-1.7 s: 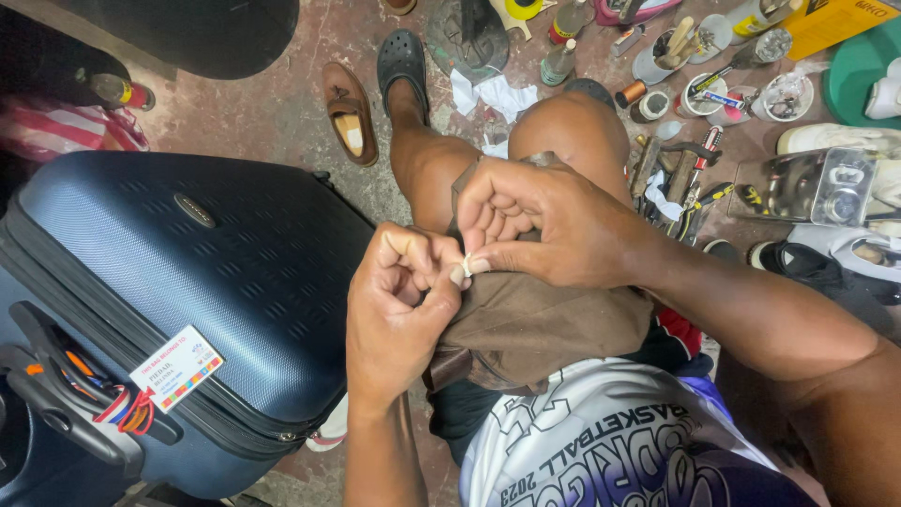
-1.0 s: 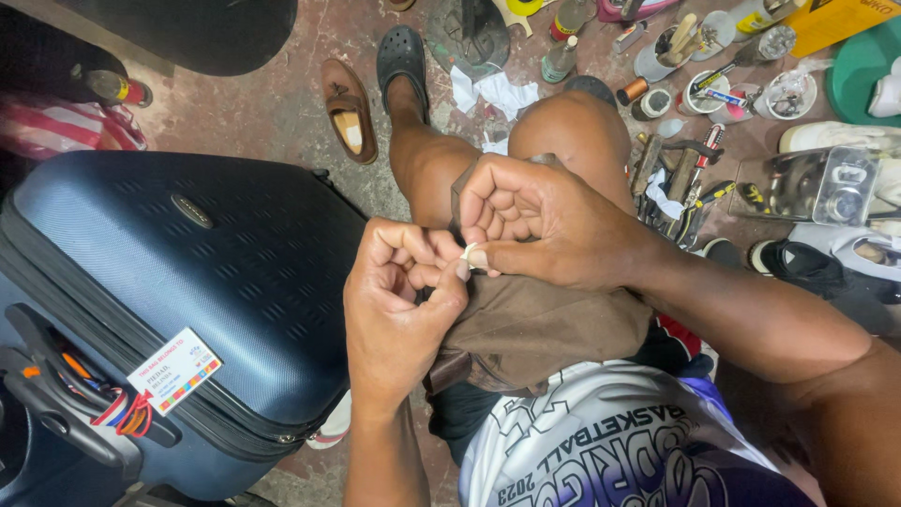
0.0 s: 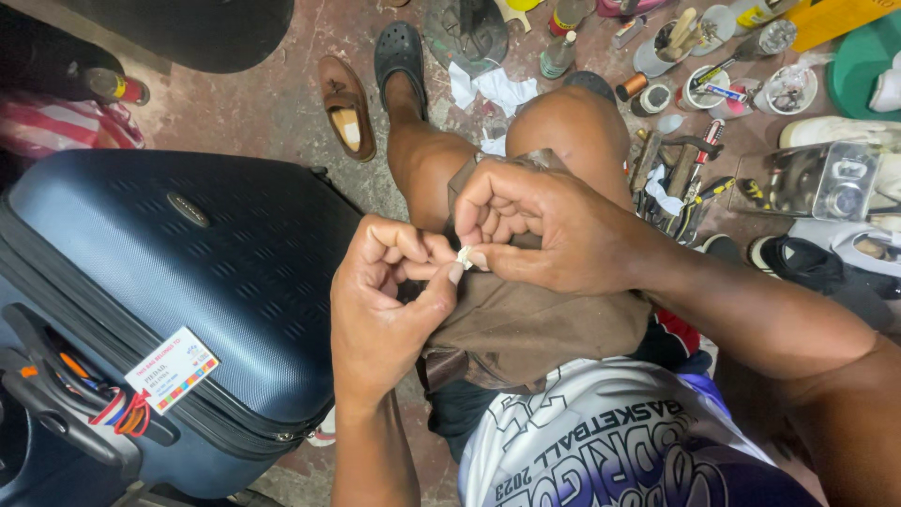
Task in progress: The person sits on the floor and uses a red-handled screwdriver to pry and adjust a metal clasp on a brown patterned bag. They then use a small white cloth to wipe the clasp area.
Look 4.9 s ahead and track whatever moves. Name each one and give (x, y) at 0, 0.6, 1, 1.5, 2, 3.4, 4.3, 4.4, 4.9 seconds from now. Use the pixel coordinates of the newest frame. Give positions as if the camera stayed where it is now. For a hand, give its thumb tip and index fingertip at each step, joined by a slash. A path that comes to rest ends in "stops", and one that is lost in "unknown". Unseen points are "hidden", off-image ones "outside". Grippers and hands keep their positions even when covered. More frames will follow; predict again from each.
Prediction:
small white scrap: (465, 258) (476, 259) (472, 256) (476, 262) (463, 266) (461, 240) (450, 260) (446, 260) (443, 273)
left hand: (453, 272)/(417, 257) (460, 269)/(436, 258) (461, 269)/(437, 252) (467, 277)/(430, 272) (457, 280)/(420, 275) (455, 255)/(425, 259) (451, 267)/(425, 276) stops
right hand: (479, 261)/(469, 231) (491, 265)/(475, 239) (486, 261)/(478, 230) (486, 273)/(478, 244) (475, 270)/(473, 246) (465, 256)/(466, 228) (471, 267)/(466, 247) (469, 267)/(465, 251) (466, 280)/(462, 269)

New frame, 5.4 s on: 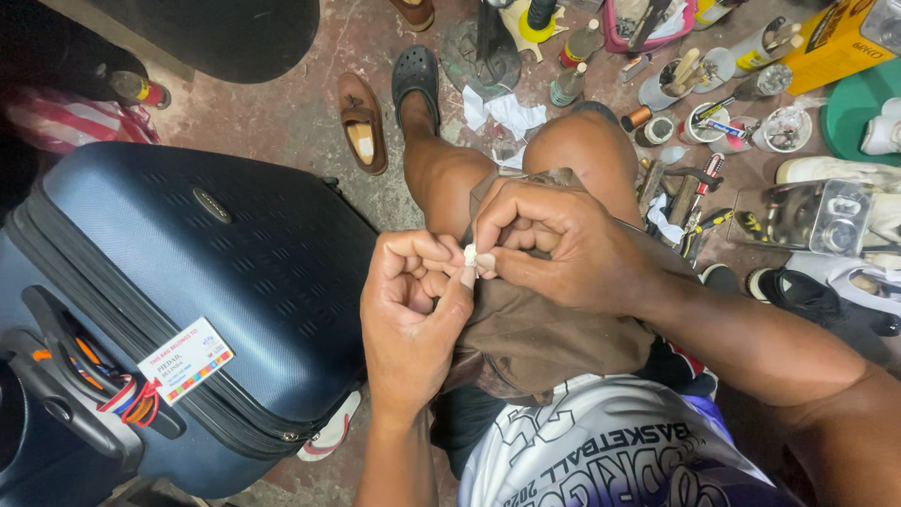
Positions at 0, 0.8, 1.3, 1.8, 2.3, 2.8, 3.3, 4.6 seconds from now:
small white scrap: (470, 256) (468, 261) (488, 254) (480, 257) (479, 252) (474, 257) (479, 269) (470, 255)
left hand: (471, 271)/(444, 252) (470, 265)/(434, 260) (480, 277)/(458, 266) (481, 278)/(457, 240) (475, 276)/(449, 236) stops
right hand: (490, 265)/(485, 249) (482, 268)/(480, 251) (508, 268)/(497, 242) (499, 255)/(491, 236) (495, 260)/(479, 228) (493, 259)/(481, 243) (494, 269)/(485, 252) (489, 264)/(487, 247)

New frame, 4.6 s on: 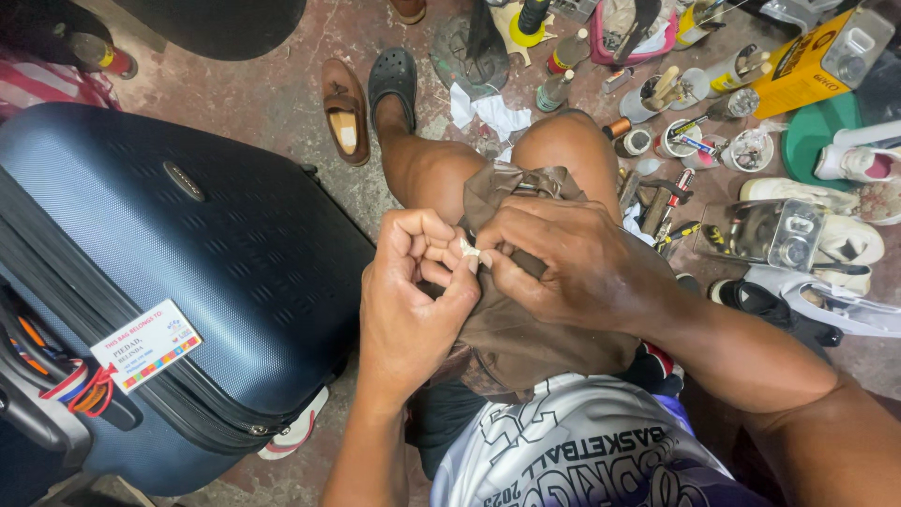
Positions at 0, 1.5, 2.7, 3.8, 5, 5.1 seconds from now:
small white scrap: (470, 251) (469, 254) (485, 261) (482, 270) (476, 256) (476, 254)
left hand: (471, 257)/(446, 234) (469, 261)/(448, 218) (478, 270)/(474, 262) (477, 277)/(470, 273) (470, 268)/(470, 259) (469, 272)/(464, 263)

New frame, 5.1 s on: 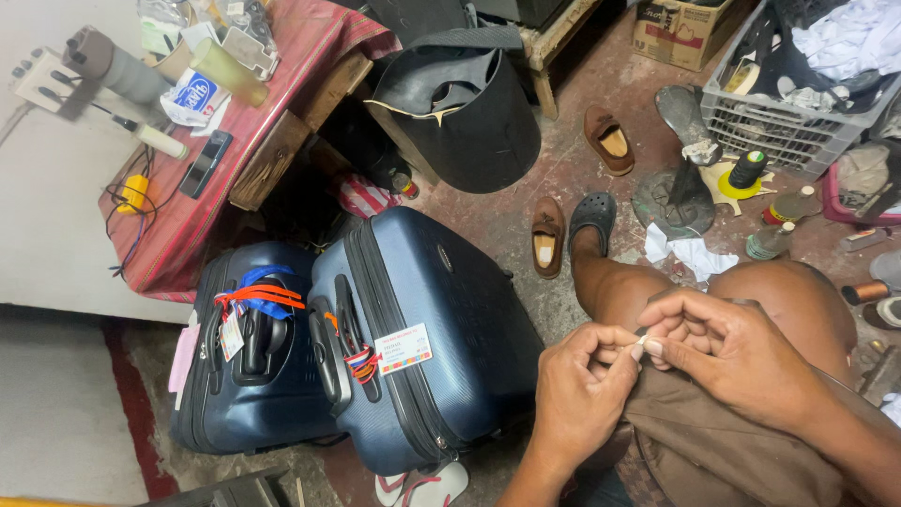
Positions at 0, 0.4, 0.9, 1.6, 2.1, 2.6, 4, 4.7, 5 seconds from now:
left hand: (633, 351)/(629, 344) (641, 356)/(638, 349) (630, 349)/(636, 348) (628, 342)/(631, 343) (632, 344)/(632, 344) (637, 346)/(635, 348) (645, 360)/(647, 359) (642, 359)/(640, 352) (646, 349)/(638, 339)
right hand: (656, 349)/(646, 333) (656, 351)/(648, 342) (646, 334)/(637, 328) (657, 333)/(646, 310) (656, 347)/(644, 325) (660, 345)/(651, 323) (665, 352)/(670, 338) (661, 344)/(658, 343) (659, 342)/(660, 339)

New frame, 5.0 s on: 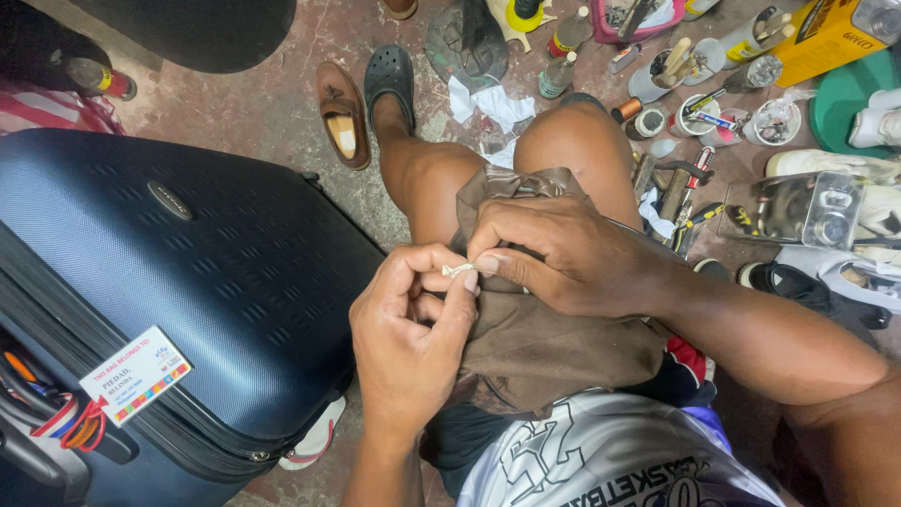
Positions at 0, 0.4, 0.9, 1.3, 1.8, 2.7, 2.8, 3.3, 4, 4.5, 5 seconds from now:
small white scrap: (458, 269) (450, 283) (457, 285) (431, 285) (376, 253) hidden hidden hidden hidden hidden hidden
left hand: (471, 276)/(460, 267) (464, 286)/(451, 279) (470, 285)/(457, 279) (457, 286)/(444, 277) (396, 251)/(401, 244) (497, 293)/(481, 273) (495, 291)/(472, 270) (470, 253)/(435, 239) (436, 242)/(425, 239) (429, 204)/(434, 218) (430, 190)/(440, 179)
right hand: (484, 265)/(484, 258) (481, 278)/(484, 272) (494, 276)/(485, 270) (502, 254)/(498, 250) (560, 240)/(554, 249) (519, 296)/(501, 280) (514, 294)/(495, 281) (489, 255)/(462, 250) (475, 250)/(446, 223) (455, 212)/(454, 186) (481, 187)/(499, 172)

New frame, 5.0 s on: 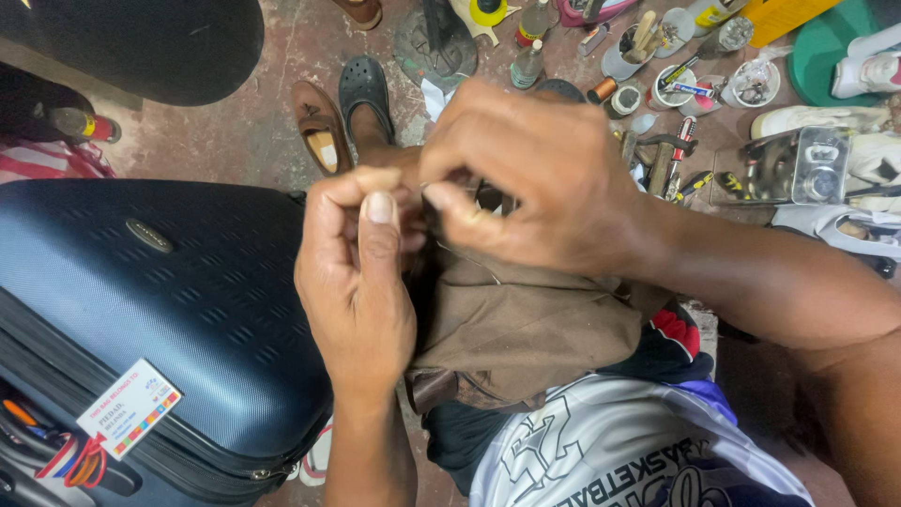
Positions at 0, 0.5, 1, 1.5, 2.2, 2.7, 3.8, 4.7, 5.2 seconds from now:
left hand: (379, 197)/(391, 184) (470, 212)/(462, 163) (454, 214)/(454, 163) (477, 260)/(465, 197) (493, 255)/(475, 226) (469, 245)/(474, 233) (472, 262)/(477, 241) stops
right hand: (425, 187)/(437, 170) (567, 233)/(572, 207) (558, 192)/(571, 175) (614, 114)/(632, 113) (619, 244)/(652, 222) (565, 298)/(556, 270) (558, 269)/(549, 252) (554, 272)/(547, 252) (553, 268)/(535, 248)

